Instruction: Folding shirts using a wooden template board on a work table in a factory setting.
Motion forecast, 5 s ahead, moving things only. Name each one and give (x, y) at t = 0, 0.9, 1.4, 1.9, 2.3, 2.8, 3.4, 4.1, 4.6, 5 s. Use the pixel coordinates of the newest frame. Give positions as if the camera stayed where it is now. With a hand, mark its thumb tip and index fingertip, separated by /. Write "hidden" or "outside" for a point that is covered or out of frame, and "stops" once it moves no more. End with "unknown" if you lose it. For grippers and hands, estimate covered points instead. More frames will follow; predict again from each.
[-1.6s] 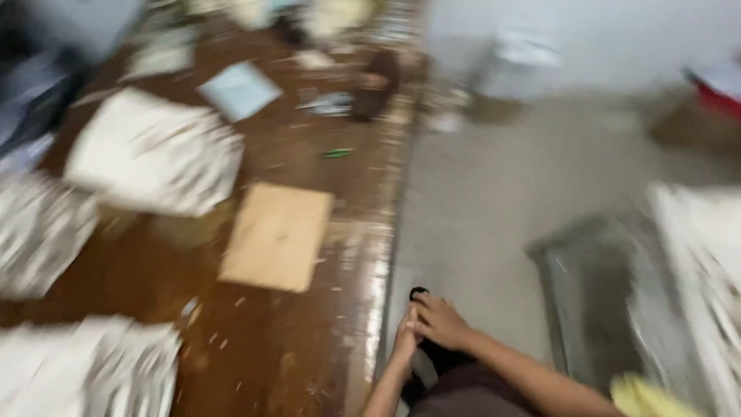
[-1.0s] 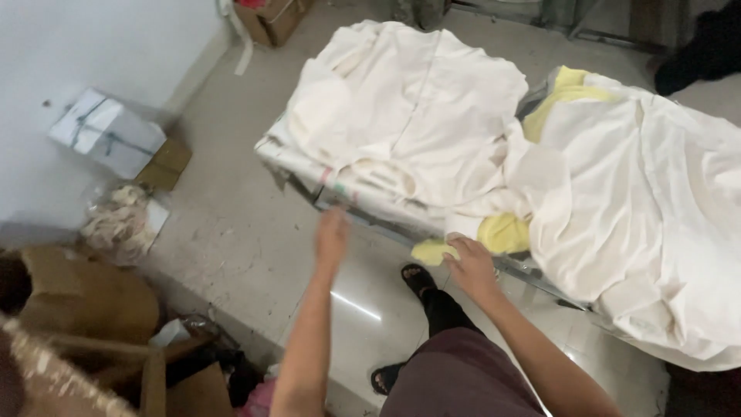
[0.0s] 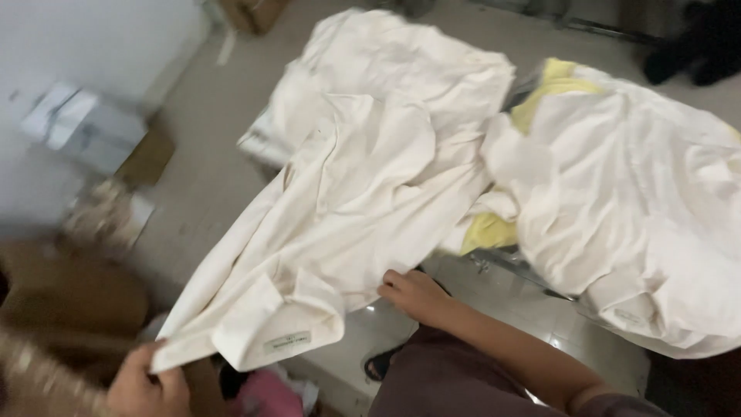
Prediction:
cream long-sleeved shirt: (330, 232) (221, 320) outside outside outside outside outside outside outside outside
left hand: (157, 355)/(164, 343) outside outside outside outside outside outside outside outside outside
right hand: (396, 292)/(384, 292) (7, 405)/outside outside outside outside outside outside outside outside outside

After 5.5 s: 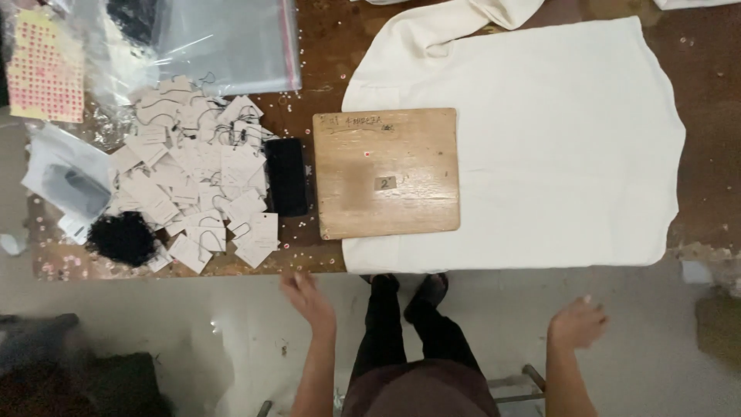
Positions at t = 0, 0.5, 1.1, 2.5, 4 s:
cream long-sleeved shirt: (509, 148) (518, 205) (522, 164) (558, 127) (505, 174)
left hand: (307, 275)/(297, 264) (369, 321)/(360, 312) (363, 253)/(330, 234) (413, 203)/(409, 185) (393, 178)/(392, 173)
right hand: (571, 294)/(577, 293) (590, 296)/(575, 274) (632, 237)/(640, 234) (660, 218)/(666, 219) (474, 33)/(479, 40)

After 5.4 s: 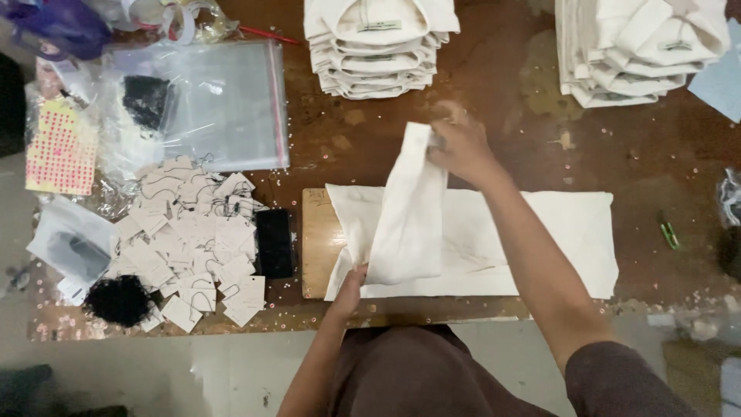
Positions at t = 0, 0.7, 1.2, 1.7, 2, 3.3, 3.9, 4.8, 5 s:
cream long-sleeved shirt: (463, 241) (468, 239) (466, 243) (443, 238) (440, 250) (418, 247) (412, 240) (368, 234) (348, 225)
wooden template board: (322, 241) (322, 241) (322, 241) (322, 241) (322, 241) (493, 266) (469, 236) (572, 172) (572, 172)
left hand: (371, 261)/(377, 257) (446, 251)/(440, 231) (576, 276)/(587, 255) (572, 289)/(560, 278) (527, 295)/(513, 292) (419, 333)/(413, 329) (450, 303)/(433, 305) (338, 295)/(336, 295) (257, 260)/(242, 259)
right hand: (436, 160)/(433, 131) (529, 216)/(533, 191) (592, 234)/(583, 211) (555, 213)/(547, 209) (566, 256)/(546, 253) (424, 197)/(420, 190) (476, 256)/(475, 252) (371, 277)/(362, 244) (344, 263)/(337, 232)

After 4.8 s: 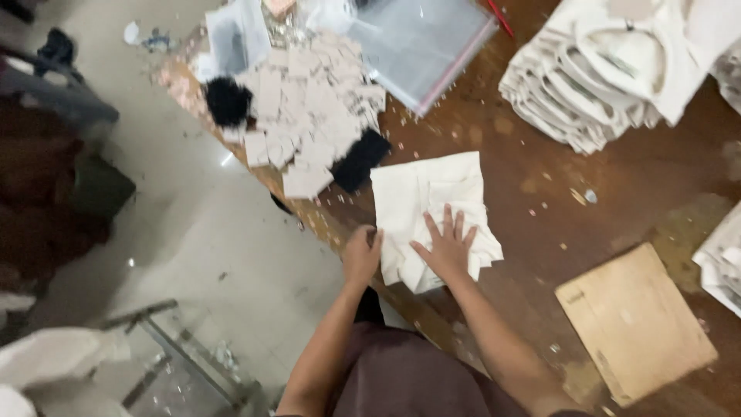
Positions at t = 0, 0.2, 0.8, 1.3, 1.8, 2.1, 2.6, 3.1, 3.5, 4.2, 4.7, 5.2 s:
cream long-sleeved shirt: (433, 214) (424, 195) (426, 194) (429, 200) (429, 200) (429, 200) (431, 200) (431, 201) (429, 203) (434, 207) (431, 202) (433, 199)
paper hang tag with black string: hidden hidden hidden (404, 270) (438, 280) (492, 304) (474, 310) (445, 288) (440, 289) (432, 290) (429, 287) (432, 283)
left hand: (379, 231)/(374, 232) (346, 154)/(338, 143) (369, 161)/(376, 154) (426, 285)/(423, 276) (445, 293)/(440, 284) (438, 288)/(438, 274) (439, 267)/(448, 256) (424, 232)/(427, 234) (427, 244)/(427, 227) (432, 270)/(442, 249) (431, 263)/(439, 244) (434, 260)/(442, 242)
right hand: (412, 243)/(426, 214) (400, 215)/(416, 190) (402, 213)/(418, 187) (459, 283)/(450, 292) (479, 289)/(473, 290) (512, 284)/(513, 296) (438, 265)/(434, 268) (432, 280)/(436, 264) (454, 280)/(451, 273) (440, 266)/(440, 262) stops

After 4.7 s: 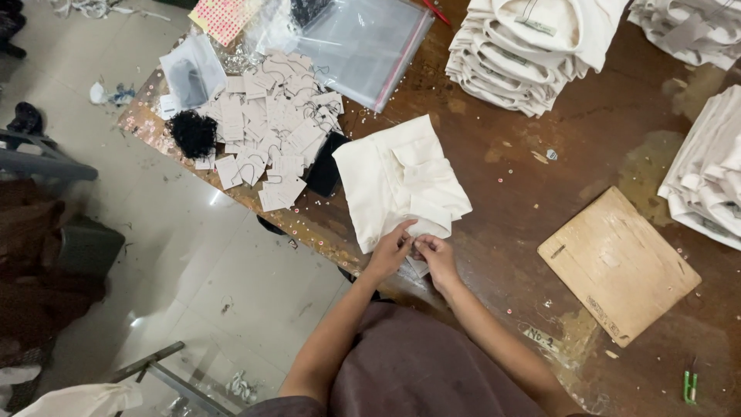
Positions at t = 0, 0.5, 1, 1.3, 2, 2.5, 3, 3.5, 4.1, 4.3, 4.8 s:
cream long-sleeved shirt: (399, 183) (401, 179) (401, 179) (400, 182) (401, 182) (403, 182) (393, 182) (524, 215) (657, 90) (663, 92) (671, 91)
paper hang tag with black string: (416, 265) (417, 260) (418, 252) (418, 255) (418, 256) (418, 266) (394, 206) (513, 206) (649, 90) stops
left hand: (411, 239)/(414, 221) (413, 236)/(417, 218) (413, 235)/(418, 219) (414, 233)/(418, 217) (416, 234)/(422, 219) (400, 230)/(401, 220) (386, 218)/(360, 225) (525, 210)/(496, 187) (646, 101)/(648, 74) (653, 104)/(656, 79) (629, 122)/(634, 93)
right hand: (416, 242)/(416, 239) (420, 239)/(420, 236) (421, 238)/(421, 235) (420, 235)/(421, 233) (421, 236)/(420, 233) (424, 266)/(432, 251) (424, 172)/(448, 163) (553, 222)/(561, 225) (694, 116)/(710, 106) (700, 122)/(725, 113) (667, 128)/(689, 114)

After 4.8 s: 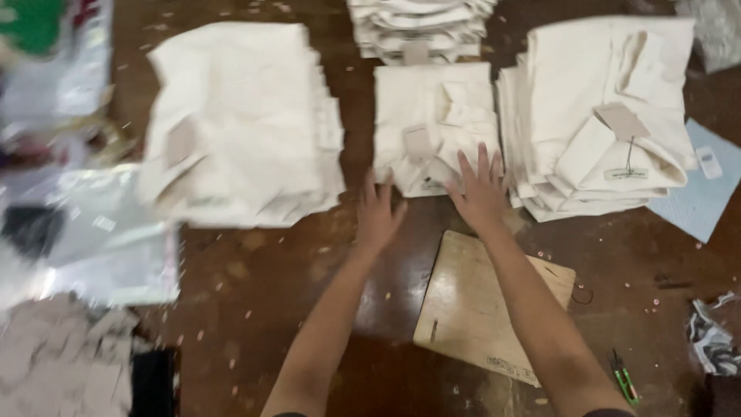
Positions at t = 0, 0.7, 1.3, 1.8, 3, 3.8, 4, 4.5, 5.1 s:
wooden template board: (492, 307) (492, 307) (492, 307) (492, 307) (492, 307) (492, 307) (524, 242) (595, 293) (248, 375)
cream long-sleeved shirt: hidden outside outside outside (355, 396) (383, 342) (384, 351) (367, 375) (367, 375)
left hand: (402, 204)/(389, 172) outside outside outside outside (358, 303)/(359, 286) (433, 332)/(432, 304) outside outside
right hand: (442, 185)/(456, 157) outside outside outside (310, 323)/(308, 295) (556, 304)/(558, 307) (545, 290)/(547, 299) (650, 376)/(644, 376) outside/(348, 412)

